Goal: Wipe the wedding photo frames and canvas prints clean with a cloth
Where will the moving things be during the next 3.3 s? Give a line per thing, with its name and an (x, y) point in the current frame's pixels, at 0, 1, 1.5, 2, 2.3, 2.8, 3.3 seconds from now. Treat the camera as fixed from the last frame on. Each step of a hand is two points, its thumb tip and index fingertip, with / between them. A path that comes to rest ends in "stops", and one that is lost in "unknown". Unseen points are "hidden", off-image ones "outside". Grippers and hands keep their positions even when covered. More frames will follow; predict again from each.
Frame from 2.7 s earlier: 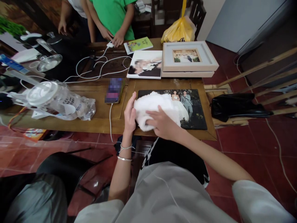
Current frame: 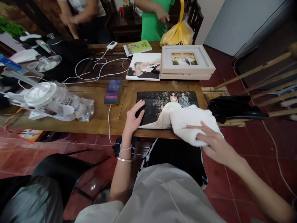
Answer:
white cloth: (195, 125) (198, 127) (188, 91) (199, 128) (189, 97) (191, 121) (180, 96)
right hand: (205, 145)/(195, 145) (209, 147)/(198, 148) (196, 101)/(189, 101) (211, 149)/(198, 149) (195, 109)/(188, 109) (196, 141)/(184, 139) (175, 106)/(164, 101)

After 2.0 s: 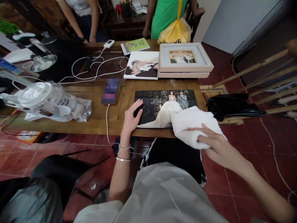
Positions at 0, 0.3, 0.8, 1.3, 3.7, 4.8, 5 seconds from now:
white cloth: (197, 126) (187, 96) (189, 120) (179, 95) (228, 111) (193, 127) (191, 115)
right hand: (209, 147)/(197, 148) (193, 108)/(186, 108) (195, 139)/(182, 137) (173, 105)/(163, 100) (215, 133)/(227, 142) (196, 140)/(186, 146) (194, 128)/(184, 130)

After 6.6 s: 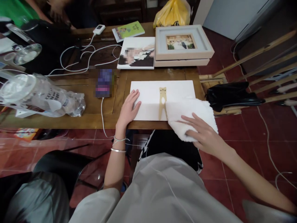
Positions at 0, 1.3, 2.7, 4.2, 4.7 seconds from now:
white cloth: (192, 120) (184, 86) (173, 116) (161, 117) (157, 87)
right hand: (196, 133)/(184, 136) (187, 98)/(178, 96) (171, 129)/(156, 128) (153, 129)/(145, 130) (152, 98)/(142, 96)

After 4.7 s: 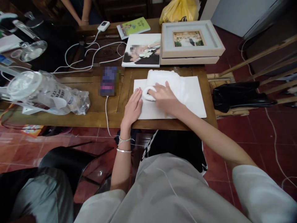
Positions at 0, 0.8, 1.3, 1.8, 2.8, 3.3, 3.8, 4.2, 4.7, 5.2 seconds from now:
white cloth: (163, 86) (155, 81) (187, 78) (199, 110) (197, 101) (194, 91) (191, 91) (176, 98) (174, 87) (176, 114)
right hand: (158, 97)/(147, 95) (151, 89)/(141, 89) (186, 87)/(175, 87) (206, 126)/(191, 125) (207, 116)/(195, 118) (199, 108)/(187, 106) (196, 104)/(188, 104) (175, 114)/(161, 111) (174, 102)/(162, 98) (174, 129)/(160, 129)

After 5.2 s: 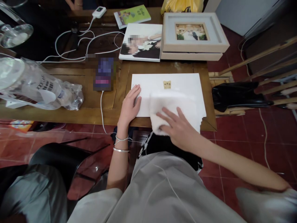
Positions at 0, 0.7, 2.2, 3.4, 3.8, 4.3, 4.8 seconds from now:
white cloth: (175, 113) (155, 100) (201, 118) (197, 100) (194, 74) (198, 105) (194, 81)
left hand: (140, 97)/(144, 88) (127, 91)/(135, 80) (141, 98)/(145, 89) stops
right hand: (172, 128)/(158, 127) (147, 114)/(139, 114) (209, 136)/(195, 138) (205, 113)/(199, 114) (196, 88)/(188, 87) (207, 121)/(197, 122) (195, 99)/(184, 97)

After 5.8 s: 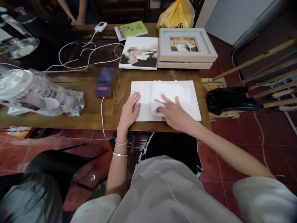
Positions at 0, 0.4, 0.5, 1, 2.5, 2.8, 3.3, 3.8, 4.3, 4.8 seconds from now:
white cloth: (172, 99) (169, 102) (169, 88) (169, 121) (145, 82) (181, 79) (193, 109) (186, 84) (196, 118) (186, 80)
right hand: (170, 116)/(156, 114) (171, 115)/(157, 114) (168, 103)/(154, 100) (163, 133)/(152, 134) (143, 88)/(132, 87) (179, 88)/(169, 85) (197, 126)/(185, 126) (188, 96)/(178, 97) (201, 134)/(187, 134) (191, 87)/(185, 88)

